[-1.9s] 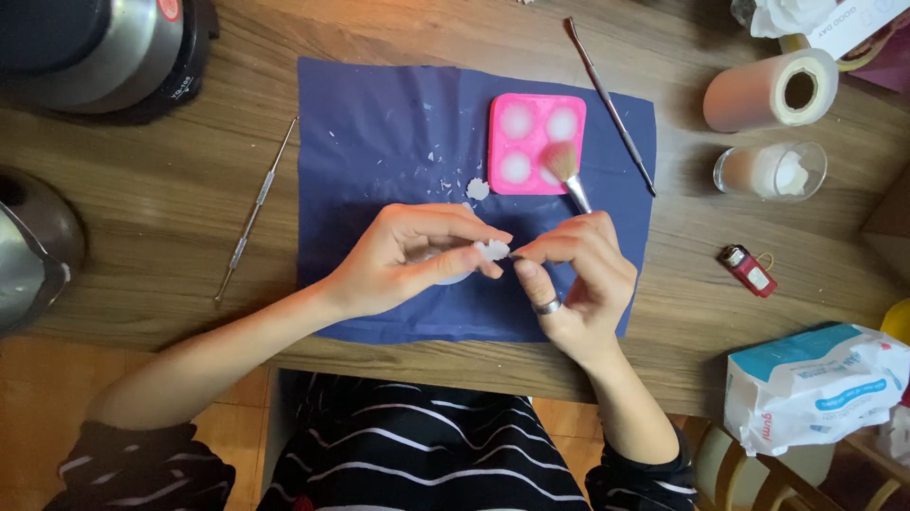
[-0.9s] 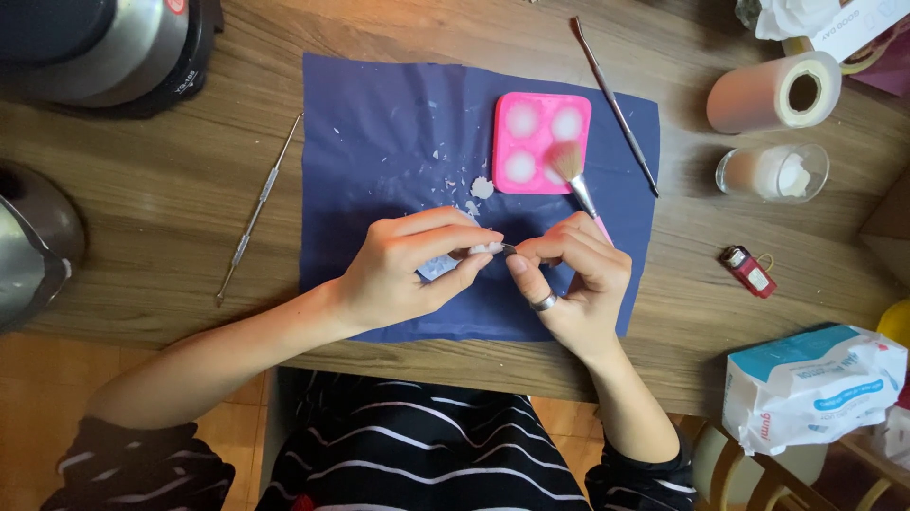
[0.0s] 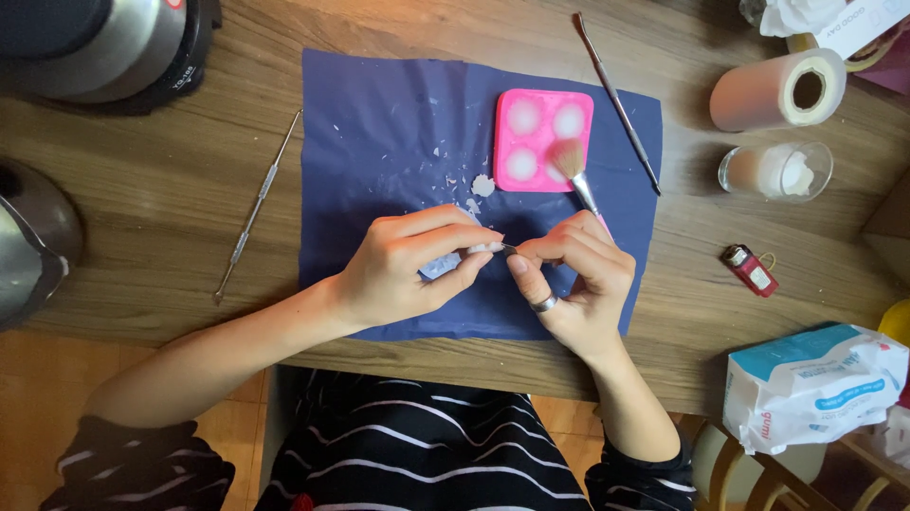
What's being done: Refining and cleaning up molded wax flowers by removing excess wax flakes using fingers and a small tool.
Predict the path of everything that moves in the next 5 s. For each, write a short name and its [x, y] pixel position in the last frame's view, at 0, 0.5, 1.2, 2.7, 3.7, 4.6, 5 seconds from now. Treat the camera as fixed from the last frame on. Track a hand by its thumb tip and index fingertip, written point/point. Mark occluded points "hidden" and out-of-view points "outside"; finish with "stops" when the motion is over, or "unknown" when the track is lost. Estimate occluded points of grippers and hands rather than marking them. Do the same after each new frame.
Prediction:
small flat metal blade: [510, 248] [509, 250] [506, 251] [503, 252] [518, 271] [513, 293] [513, 294]
left hand: [490, 247]/[508, 244] [489, 246]/[505, 247] [489, 244]/[506, 245] [489, 242]/[502, 241] [469, 232]/[495, 247] [482, 247]/[504, 232] [482, 246]/[503, 263]
right hand: [509, 249]/[512, 263] [506, 252]/[511, 263] [507, 253]/[511, 266] [502, 256]/[509, 267] [520, 273]/[524, 275] [521, 294]/[515, 293] [517, 295]/[514, 293]

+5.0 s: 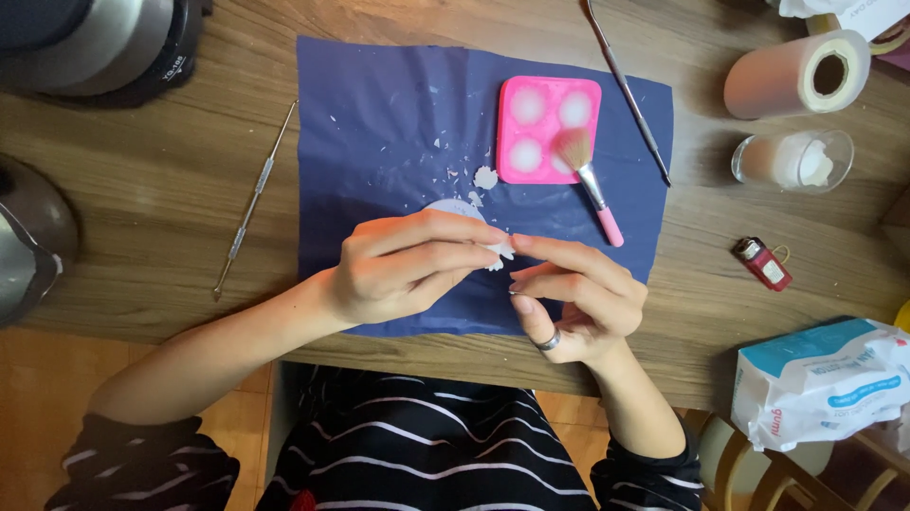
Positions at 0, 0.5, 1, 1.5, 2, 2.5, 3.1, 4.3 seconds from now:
small flat metal blade: [515, 291] [509, 279] [503, 277] [503, 274] [501, 269] [503, 282] [504, 263] [501, 259]
right hand: [519, 292]/[515, 291] [512, 280]/[512, 281] [505, 282]/[507, 285] [506, 276]/[504, 278] [502, 272]/[501, 275] [500, 282]/[504, 289] [513, 268]/[505, 268] [508, 262]/[501, 270]

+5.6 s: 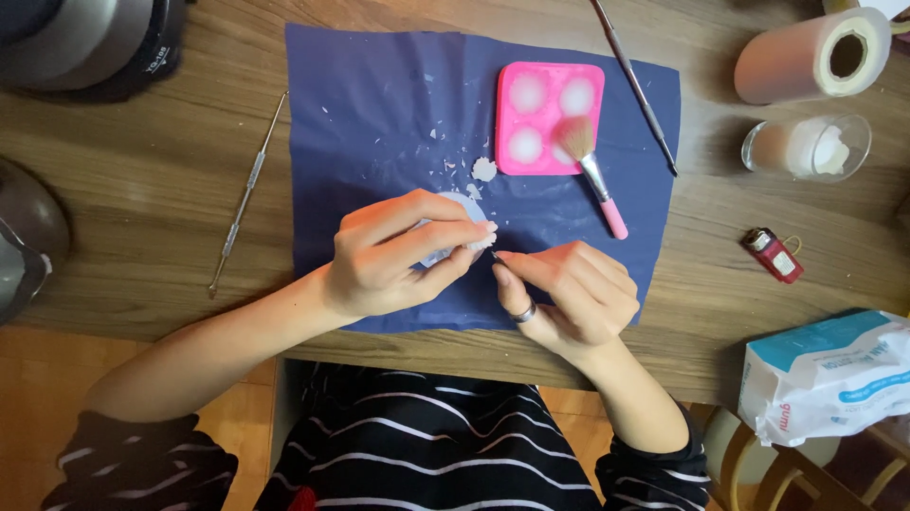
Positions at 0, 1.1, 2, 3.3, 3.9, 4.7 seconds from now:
larger white wax flower: [485, 236] [483, 244] [477, 254] [478, 248] [473, 201] [484, 217]
small flat metal blade: [498, 260] [490, 267] [483, 275] [490, 267] hidden hidden
left hand: [478, 221]/[490, 237] [471, 225]/[493, 239] [465, 234]/[481, 265] [466, 230]/[471, 260] [463, 215]/[470, 213] [486, 232]/[490, 189]
right hand: [503, 261]/[502, 263] [494, 270]/[494, 275] [491, 276]/[492, 277] [497, 270]/[498, 270] [504, 259]/[496, 236] [495, 257]/[488, 230]

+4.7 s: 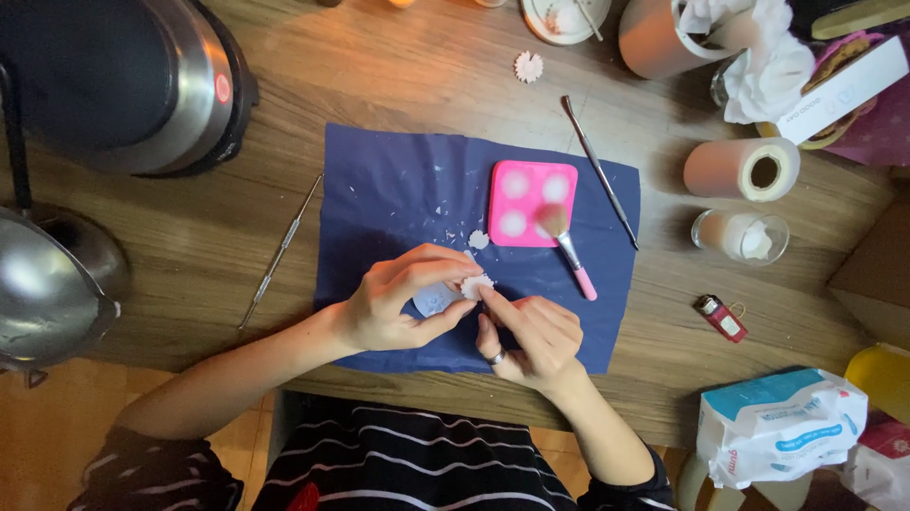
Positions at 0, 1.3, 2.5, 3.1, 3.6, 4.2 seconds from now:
larger white wax flower: [476, 287] [441, 245] [448, 240] [448, 240] [447, 237] [445, 218]
pink-handled makeup brush: [567, 251] [558, 265] [480, 305] [464, 300] [490, 257] [456, 296]
left hand: [477, 297]/[482, 268] [445, 255]/[414, 207] [451, 251]/[450, 207] [443, 245]/[459, 224] [447, 238]/[475, 214] [438, 228]/[462, 198]
right hand: [484, 315]/[479, 292] [546, 283]/[574, 283] [488, 310]/[495, 316] [478, 309]/[484, 314] [516, 271]/[512, 273] [469, 306]/[484, 313]

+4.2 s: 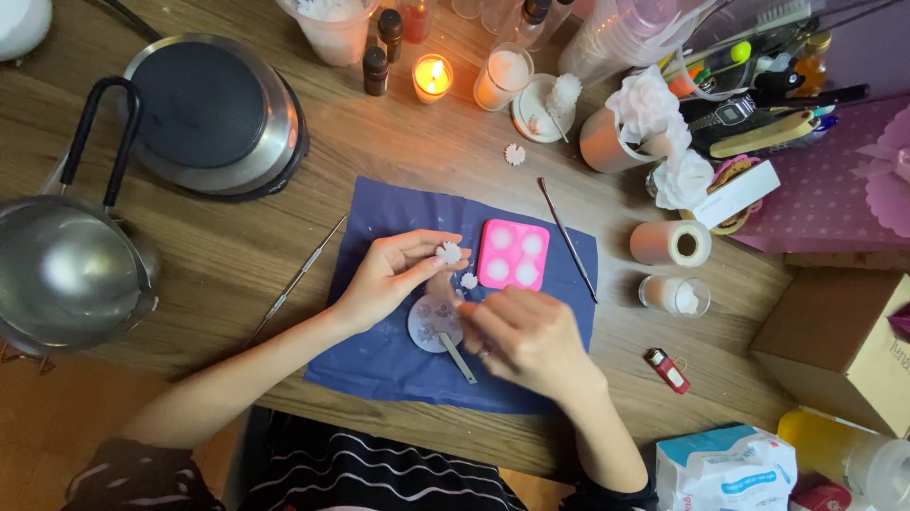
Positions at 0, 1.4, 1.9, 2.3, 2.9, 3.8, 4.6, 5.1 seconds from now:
larger white wax flower: [449, 253] hidden hidden [456, 256] [455, 263] [445, 271] [454, 250] [542, 169]
pink-handled makeup brush: [461, 307] [483, 291] [486, 287] [487, 296] [525, 268] [488, 292] [571, 303] [618, 336]
left hand: [443, 260]/[465, 238] [451, 285]/[474, 251] [450, 281]/[476, 251] [446, 270]/[466, 242] [451, 274]/[468, 249] [454, 283]/[461, 237] [456, 261]/[464, 221] [542, 182]/[548, 146]
right hand: [469, 320]/[480, 327] [491, 329]/[477, 302] [484, 313]/[468, 288] [483, 312]/[475, 299] [518, 283]/[516, 273] [484, 306]/[476, 301] [556, 299]/[573, 318] [587, 333]/[608, 344]

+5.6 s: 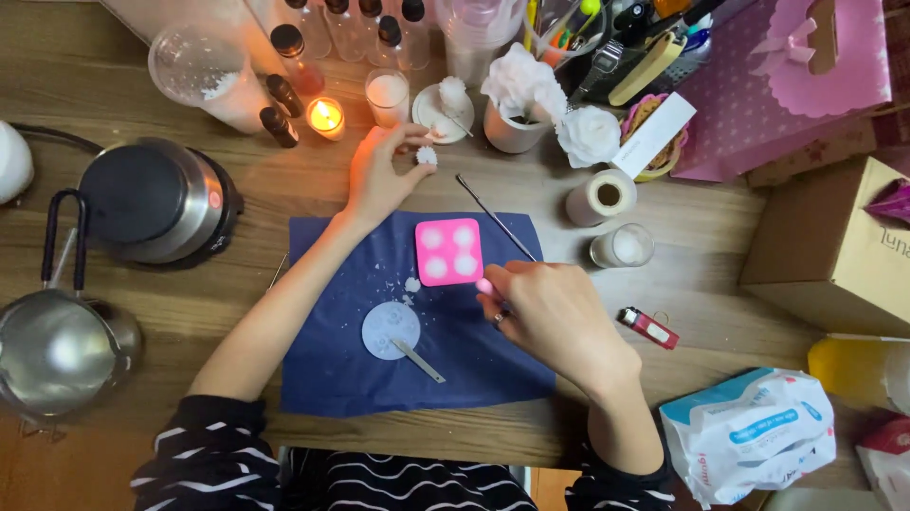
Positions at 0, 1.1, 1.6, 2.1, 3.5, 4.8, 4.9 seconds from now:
smaller white wax flower: [412, 284] [404, 278] [378, 265] [393, 298] [389, 307] [394, 323] [393, 323]
small flat metal blade: [419, 362] [419, 362] [419, 362] [409, 358] [433, 328] stops
left hand: [439, 167]/[429, 134] [402, 292]/[390, 282] [353, 281]/[370, 257] [371, 306]/[386, 284] [369, 306]/[378, 289] [373, 318]/[375, 317] [374, 319]/[376, 320]
right hand: [499, 307]/[510, 309] [464, 315]/[497, 313] [416, 342]/[433, 338] [392, 365]/[414, 351] [402, 338]/[408, 332] [409, 313]/[414, 312] [411, 312]/[415, 313]

